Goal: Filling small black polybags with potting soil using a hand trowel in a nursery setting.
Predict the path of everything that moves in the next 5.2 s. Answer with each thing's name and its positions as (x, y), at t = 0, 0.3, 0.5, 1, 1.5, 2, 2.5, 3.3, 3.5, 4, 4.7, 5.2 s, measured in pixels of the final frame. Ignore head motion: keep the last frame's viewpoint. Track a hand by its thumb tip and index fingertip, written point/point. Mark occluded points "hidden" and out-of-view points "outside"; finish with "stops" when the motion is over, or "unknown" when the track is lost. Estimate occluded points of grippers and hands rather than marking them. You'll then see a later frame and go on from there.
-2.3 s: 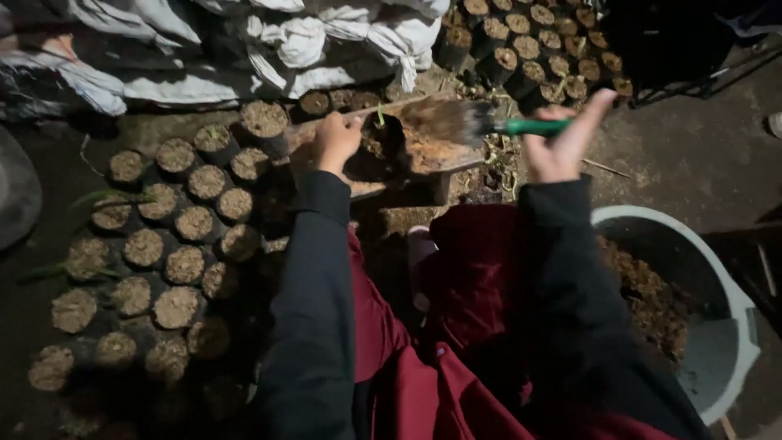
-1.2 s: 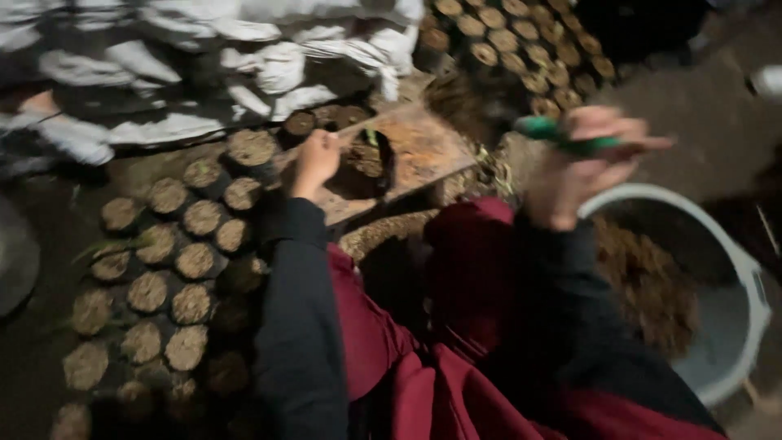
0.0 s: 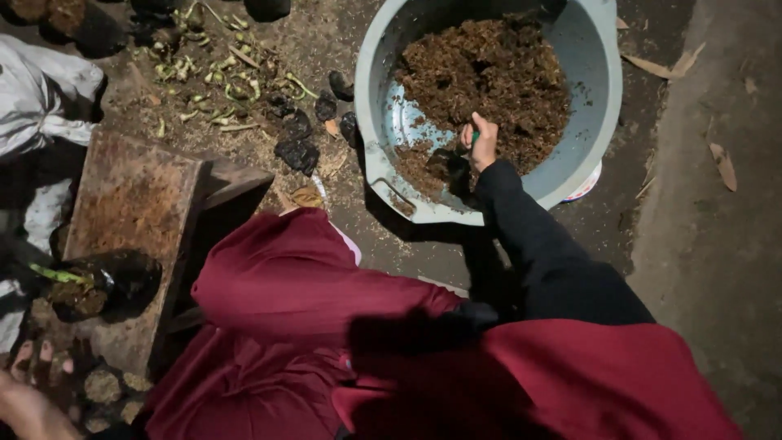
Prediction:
hand trowel with green handle: (462, 163) (466, 173) (470, 177) (517, 176) (533, 141) (447, 85) (435, 107) (259, 123) (180, 152) (130, 225) (14, 375) (39, 365)
black polybag with green seedling: (95, 288) (95, 288) (95, 288) (95, 288) (95, 288) (95, 288) (95, 288) (128, 297) (142, 276) (143, 293) (116, 318) (116, 313)
left hand: outside/(26, 335) outside outside outside/(8, 324) (3, 340)/(32, 318) (52, 300)/(93, 282) (29, 334)/(85, 306) (86, 317)/(50, 310) (94, 292)/(79, 290) (122, 296)/(119, 307) (115, 322)/(130, 344) (121, 323)/(126, 332)
right hand: (475, 109)/(468, 142) (487, 138)/(479, 163) (498, 149)/(490, 173) (599, 157)/(583, 170) (621, 139)/(603, 144) (533, 64)/(516, 71) (521, 85)/(501, 91) (322, 56)/(314, 77) (220, 61)/(210, 88) (114, 117)/(111, 163) (4, 322)/(58, 348) (26, 316)/(73, 345)

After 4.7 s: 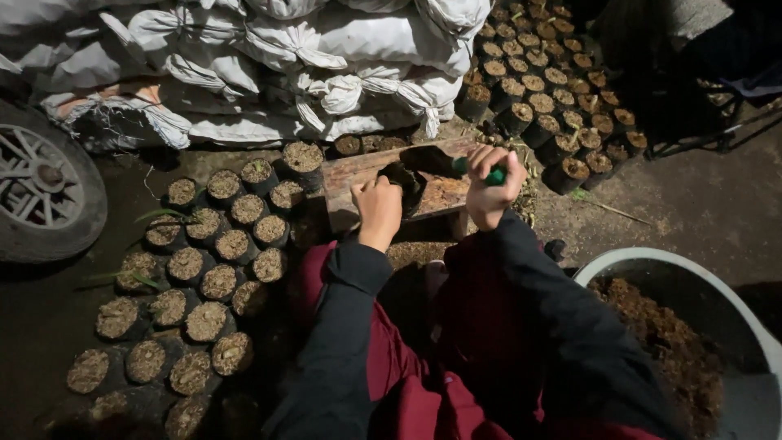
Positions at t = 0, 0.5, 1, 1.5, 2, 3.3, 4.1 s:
hand trowel with green handle: (452, 164) (452, 172) (467, 168) (721, 315) (650, 413) (627, 428) (654, 245)
black polybag with green seedling: (401, 189) (404, 188) (402, 191) (383, 186) (395, 189) (411, 195) (403, 192)
left hand: (397, 190)/(392, 206) (400, 194)/(397, 199) (401, 194)/(397, 195) (372, 193)/(360, 191) (391, 186)/(387, 182) (385, 182)/(379, 170) (383, 182)/(379, 182)
right hand: (515, 154)/(480, 179) (503, 159)/(472, 183) (541, 157)/(496, 182) outside (690, 413)/(671, 420) outside (761, 275)/(731, 262)

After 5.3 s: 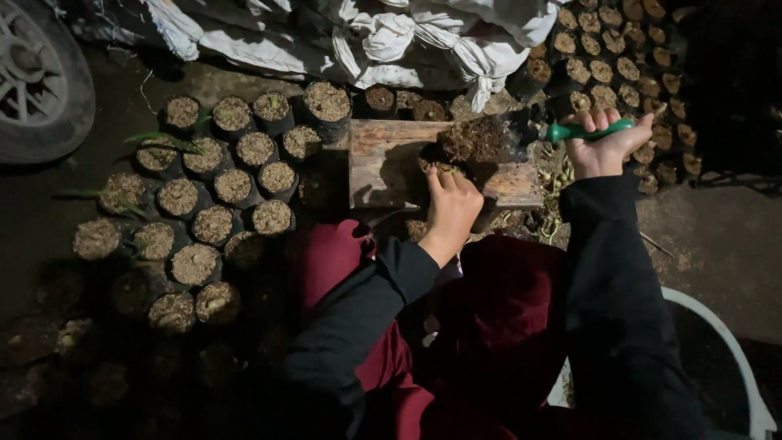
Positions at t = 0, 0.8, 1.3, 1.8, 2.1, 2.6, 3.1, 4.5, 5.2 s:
hand trowel with green handle: (544, 132) (530, 137) (522, 147) (560, 134) (548, 162) (483, 170) (493, 166) (492, 170) (570, 158)
left hand: (456, 186)/(453, 187) (431, 206)/(439, 194) (456, 225)/(444, 190) (431, 178)/(422, 144) (421, 181)/(404, 184) (425, 181)/(415, 196) (422, 169)/(418, 187) (419, 172)/(419, 186) (412, 159)/(405, 159)
right hand: (654, 118)/(620, 126) (674, 112)/(605, 152) (638, 114)/(576, 163) (694, 133)/(634, 152) (646, 129)/(612, 175) (479, 146)/(488, 170) (504, 130)/(492, 161) (518, 139)/(511, 172) (646, 132)/(612, 166)

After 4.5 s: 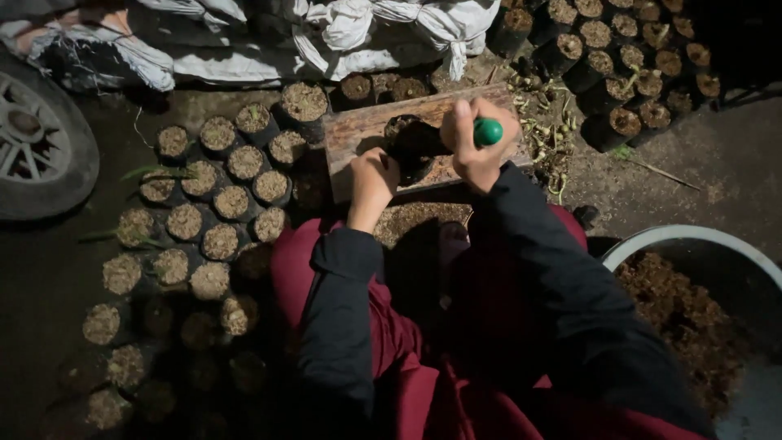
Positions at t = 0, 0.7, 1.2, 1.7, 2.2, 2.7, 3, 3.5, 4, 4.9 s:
hand trowel with green handle: (450, 137) (518, 108) (487, 106) (455, 125) (454, 129) (453, 130) (451, 135) (533, 118) (503, 103) (465, 131)
black polybag with green seedling: (408, 147) (413, 147) (413, 147) (409, 149) (413, 149) (415, 150) (415, 147) (421, 145) stops
left hand: (387, 154)/(391, 168) (380, 142)/(373, 144) (386, 148)/(372, 145) (389, 151)/(385, 164) (392, 152)/(393, 167) (393, 153)/(394, 167) (394, 153)/(394, 164) (377, 135)/(374, 147) (389, 142)/(371, 136) (401, 150)/(401, 157)
right hand: (467, 99)/(470, 134) (586, 63)/(564, 106) (512, 60)/(506, 84) (471, 90)/(470, 109) (466, 121)/(470, 124) (487, 96)/(468, 126) (475, 98)/(468, 129) (592, 63)/(571, 90) (550, 67)/(536, 78) (491, 111)/(483, 127)

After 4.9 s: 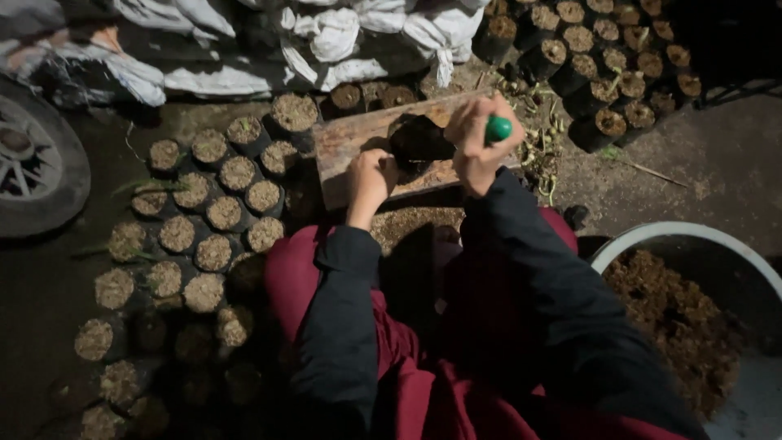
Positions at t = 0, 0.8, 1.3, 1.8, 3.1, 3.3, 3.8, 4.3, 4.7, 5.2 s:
hand trowel with green handle: (450, 136) (451, 138) (453, 130) (527, 112) (708, 230) (741, 346) (641, 369) (599, 345) (618, 376) (612, 399)
left hand: (393, 157)/(393, 164) (394, 161)/(395, 167) (394, 154)/(397, 169) (373, 147)/(370, 154) (385, 148)/(371, 159) (372, 148)/(357, 150) (328, 146)/(318, 147) (346, 153)/(338, 151) (367, 148)/(358, 144) (358, 137)/(351, 130)
right hand: (472, 116)/(468, 130) (484, 104)/(469, 134) (480, 100)/(466, 125) (579, 70)/(563, 92) outside/(769, 256) outside (686, 378)/(670, 374) (631, 339)/(616, 339) (654, 397)/(642, 402) outside

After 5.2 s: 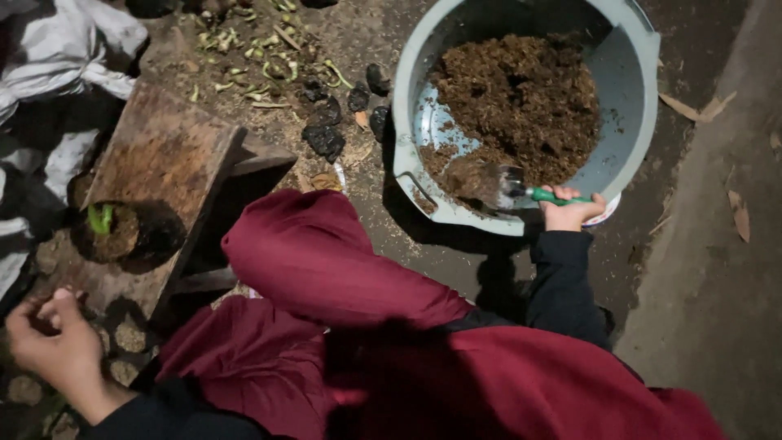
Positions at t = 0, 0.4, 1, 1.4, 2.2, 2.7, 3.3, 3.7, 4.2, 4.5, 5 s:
hand trowel with green handle: (523, 189) (558, 129) (257, 72) (170, 149) (44, 248) (329, 191) (506, 155) (495, 174) (515, 171) (481, 163) (488, 168)
black polybag with green seedling: (122, 232) (122, 232) (122, 232) (109, 243) (105, 250) (135, 230) stops
left hand: (57, 295)/(39, 301) (27, 322)/outside (100, 275)/(88, 273) (76, 285)/(73, 276) (62, 283)/(71, 280) (107, 277)/(101, 283) (100, 311)/(79, 324) (111, 307)/(89, 327) (111, 311)/(85, 326) (111, 312)/(85, 320) (119, 304)/(97, 312)
right hand: (600, 193)/(582, 196) (668, 152)/(626, 138) outside/(316, 15) (178, 40)/(181, 81) outside unknown

